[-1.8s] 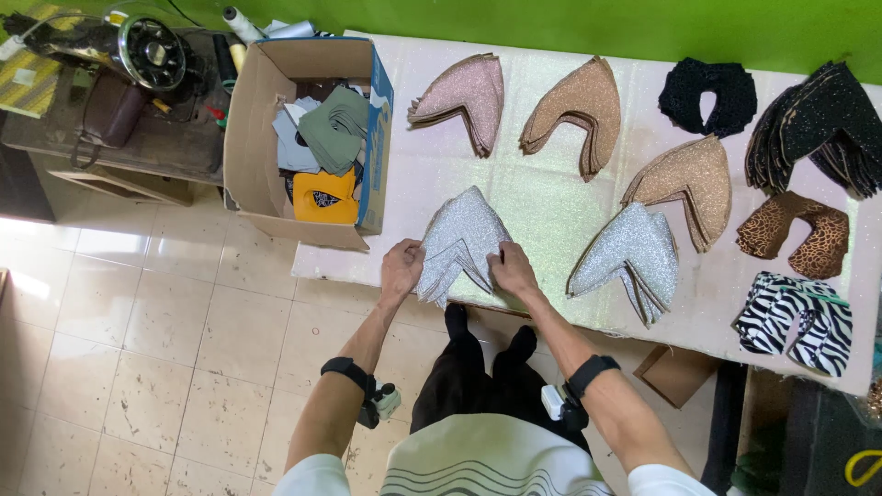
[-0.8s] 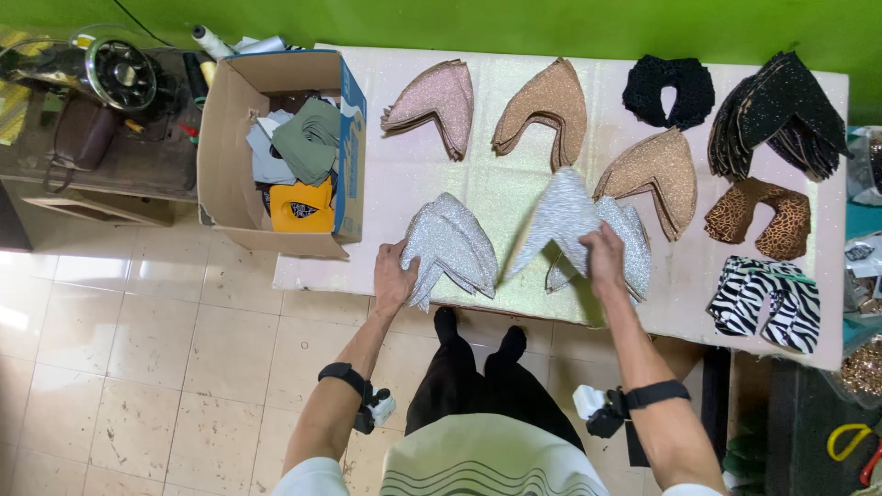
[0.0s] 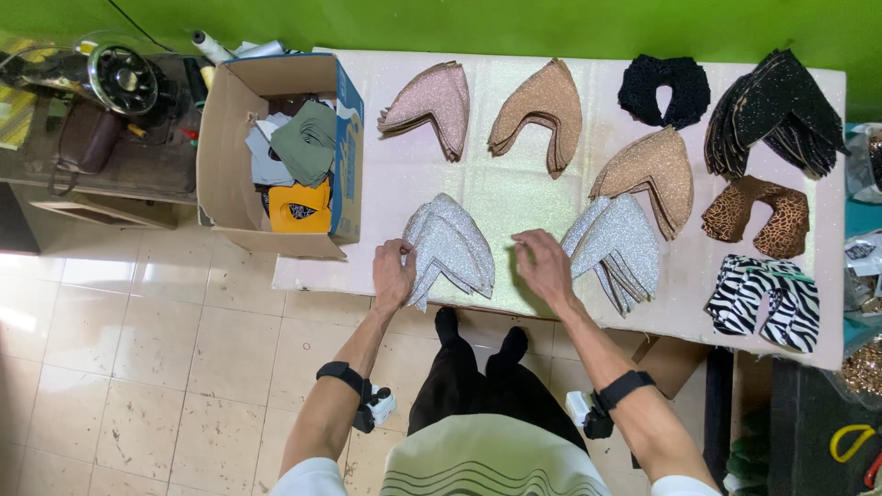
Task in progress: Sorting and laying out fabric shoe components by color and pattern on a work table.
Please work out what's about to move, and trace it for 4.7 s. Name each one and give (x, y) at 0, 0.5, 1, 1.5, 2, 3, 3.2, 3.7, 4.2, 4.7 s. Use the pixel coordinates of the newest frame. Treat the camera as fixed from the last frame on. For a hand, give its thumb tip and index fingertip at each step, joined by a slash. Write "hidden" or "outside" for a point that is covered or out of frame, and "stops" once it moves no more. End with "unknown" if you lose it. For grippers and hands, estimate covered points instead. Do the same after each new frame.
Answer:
silver glitter V-shaped piece: (438, 241) (423, 231) (422, 232) (464, 227) (505, 225) (613, 227) stops
silver glitter V-shaped piece: hidden hidden hidden hidden hidden (516, 248) (499, 242) (515, 230) (490, 222) (495, 231)
left hand: (408, 254)/(406, 246) (396, 241)/(388, 236) (392, 247)/(388, 234) (412, 235)/(418, 234) (461, 235)/(489, 249) (471, 248)/(496, 272) (453, 250)/(480, 268) (415, 265)/(393, 244) (398, 242)/(399, 240) (448, 246)/(454, 244)
right hand: (521, 243)/(518, 233) (457, 266)/(471, 245) (452, 260)/(460, 238) (494, 237)/(498, 227) (511, 265)/(540, 224) (550, 267)/(565, 248) (524, 269)/(531, 258) (539, 256)/(539, 242) (515, 247)/(511, 230) (513, 250)/(527, 231)

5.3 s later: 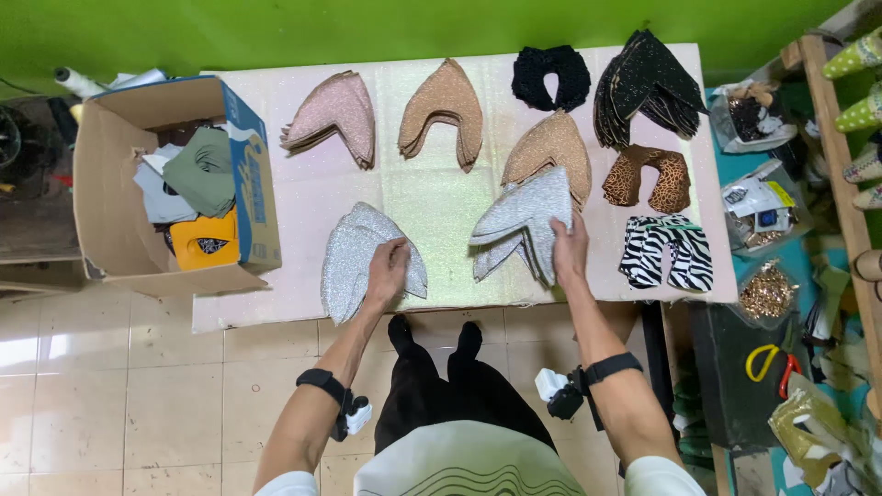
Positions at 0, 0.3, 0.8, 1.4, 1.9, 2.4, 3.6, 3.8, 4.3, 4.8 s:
silver glitter V-shaped piece: hidden (364, 249) (364, 249) (370, 245) (358, 243) (370, 239) (532, 198) stops
silver glitter V-shaped piece: hidden hidden hidden hidden hidden hidden (381, 250) (380, 242) (364, 206) (381, 196)
left hand: (404, 248)/(400, 239) (466, 237)/(458, 221) (479, 250)/(472, 230) (346, 261)/(328, 248) (325, 245)/(323, 246) (347, 257)/(326, 249) (376, 274)/(343, 247) (360, 260)/(347, 243) (335, 227)/(336, 216) (354, 253)/(345, 243)
right hand: (553, 220)/(563, 209) (522, 259)/(560, 212) (536, 251)/(553, 216) (519, 246)/(557, 210) (427, 250)/(428, 245) (403, 270)/(405, 261) (543, 218)/(564, 199) (475, 230)/(477, 222) (391, 222)/(395, 224) (408, 211)/(412, 210)

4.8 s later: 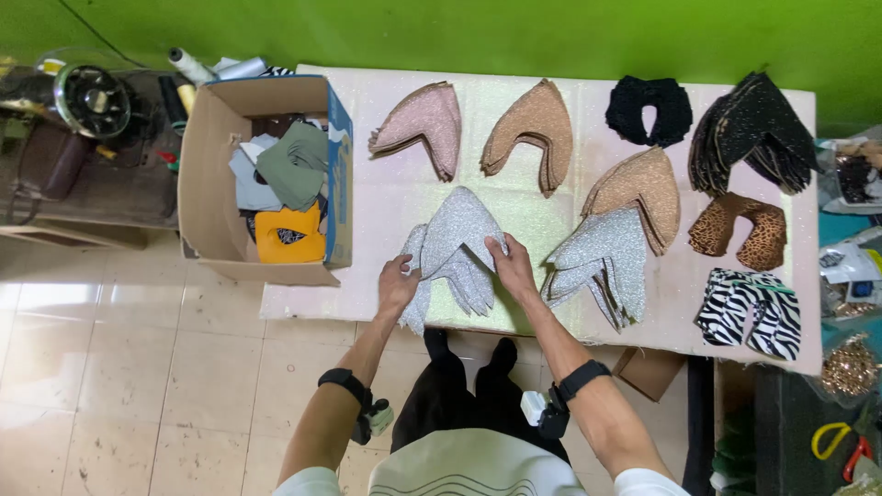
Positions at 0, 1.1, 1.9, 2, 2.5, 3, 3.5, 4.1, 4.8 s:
silver glitter V-shaped piece: (462, 220) (601, 223) stops
silver glitter U-shaped piece: hidden (443, 255) (448, 218) (447, 218) (447, 218) (447, 218) (447, 218) hidden hidden
silver glitter U-shaped piece: hidden hidden (398, 261) (398, 261) (404, 274) (409, 262) (449, 229) (476, 209) hidden
silver glitter U-shaped piece: hidden hidden hidden hidden hidden hidden (397, 262) (454, 231) (461, 226)
left hand: (419, 269)/(410, 257) (438, 303)/(395, 258) (405, 296)/(366, 268) (397, 295)/(367, 267) (388, 304)/(375, 298) (336, 277)/(375, 279) (396, 307)/(362, 279) (380, 303)/(363, 281) (373, 306)/(364, 286)
right hand: (488, 239)/(489, 237) (471, 292)/(484, 265) (489, 248)/(491, 238) (491, 252)/(513, 232) (415, 293)/(428, 265) (440, 270)/(433, 270) (468, 255)/(468, 252) (473, 270)/(495, 238) (472, 265)/(494, 251)

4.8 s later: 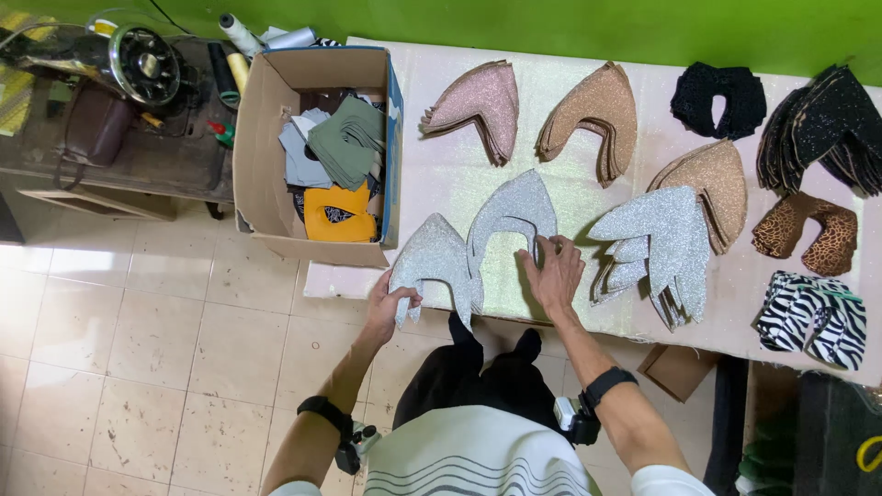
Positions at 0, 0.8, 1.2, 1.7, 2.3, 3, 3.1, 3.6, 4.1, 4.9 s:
silver glitter U-shaped piece: (436, 251) (445, 259) (512, 207) (520, 202) (506, 208) hidden hidden hidden hidden hidden
silver glitter U-shaped piece: hidden hidden (432, 255) (423, 278) (444, 253) (514, 195) (513, 196) (520, 200) stops
silver glitter U-shaped piece: hidden hidden hidden hidden hidden (432, 240) (432, 240) (430, 259) (439, 246) (424, 256)
left hand: (413, 289)/(404, 269) (403, 270)/(423, 285) (412, 272)/(425, 279) (376, 293)/(395, 304) (395, 268)/(415, 279) (423, 280)/(393, 240) (422, 279)/(392, 244) (416, 282)/(414, 262) (397, 248)/(424, 258) (383, 261)/(408, 277)
right hand: (518, 255)/(540, 242) (462, 295)/(475, 254) (518, 249)/(527, 228) (531, 239)/(550, 216) (505, 246)/(512, 236) (527, 228)/(538, 209) (516, 235)/(522, 218) (448, 275)/(455, 254) (477, 248)/(474, 244) (447, 278)/(456, 251)

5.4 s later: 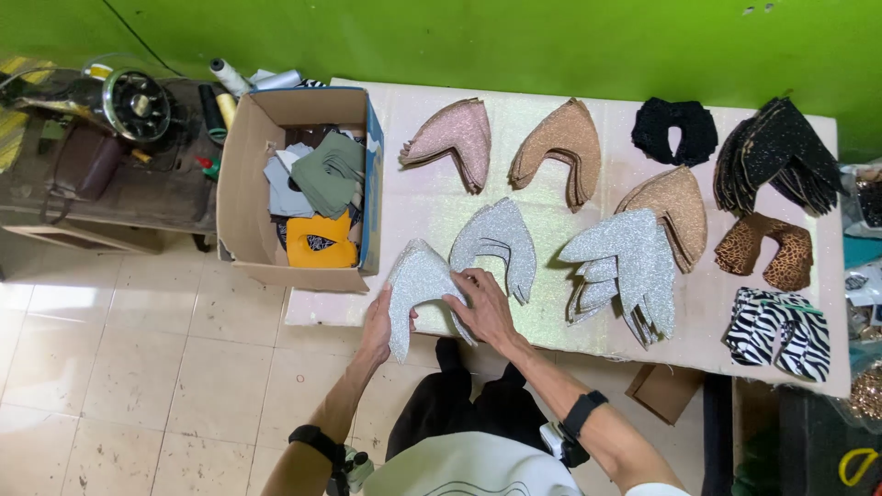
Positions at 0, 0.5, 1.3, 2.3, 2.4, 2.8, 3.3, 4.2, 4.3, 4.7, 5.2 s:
silver glitter U-shaped piece: (420, 276) (496, 220) (501, 225) (501, 225) (501, 225) (501, 225) hidden hidden hidden hidden hidden
silver glitter U-shaped piece: hidden (418, 288) (413, 273) (475, 236) (475, 236) (474, 238) (495, 221) hidden hidden hidden hidden
stack of silver glitter U-shaped pieces: hidden hidden (426, 256) (405, 281) (408, 284) (398, 289) (437, 264) (498, 219) (497, 222) (493, 225) (480, 200)
left hand: (385, 285)/(409, 297) (383, 292)/(401, 309) (380, 280)/(402, 289) (367, 296)/(389, 305) (367, 297)/(388, 310) (372, 305)/(381, 309) (413, 277)/(418, 289) (482, 250)/(460, 216) (488, 250)/(458, 214) (479, 266)/(456, 240) (461, 246)/(477, 226)
right hand: (445, 299)/(453, 275) (515, 232)/(531, 218) (443, 296)/(448, 286) (426, 309)/(438, 279) (423, 307)/(438, 272) (475, 271)/(494, 243) (508, 258)/(517, 248) (499, 262)/(528, 227) (509, 247)/(535, 223) (500, 263)/(535, 224) (493, 235)/(521, 177)

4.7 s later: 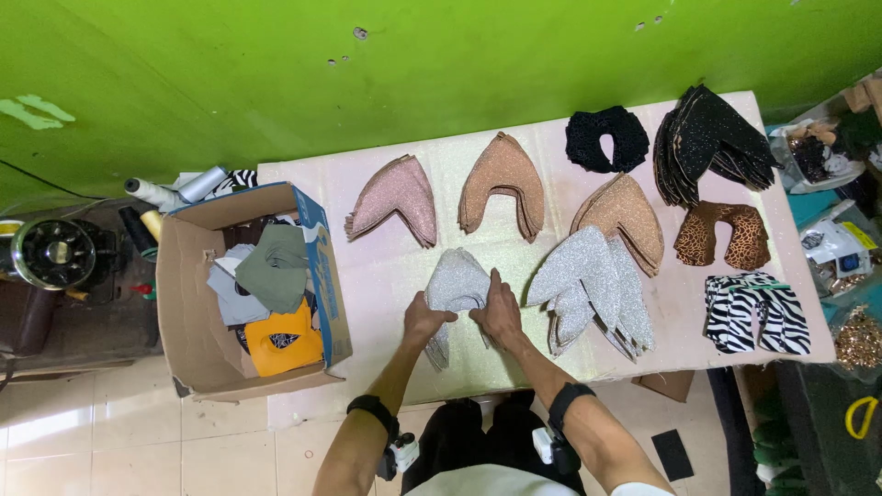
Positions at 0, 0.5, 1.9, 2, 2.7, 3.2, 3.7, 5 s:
stack of silver glitter U-shaped pieces: (458, 277) (435, 275) outside outside outside outside outside outside
left hand: (454, 320)/(425, 297) (425, 333)/(439, 297) outside/(828, 488) outside outside outside outside outside
right hand: (473, 316)/(499, 268) (457, 304)/(470, 245) outside outside outside outside outside outside

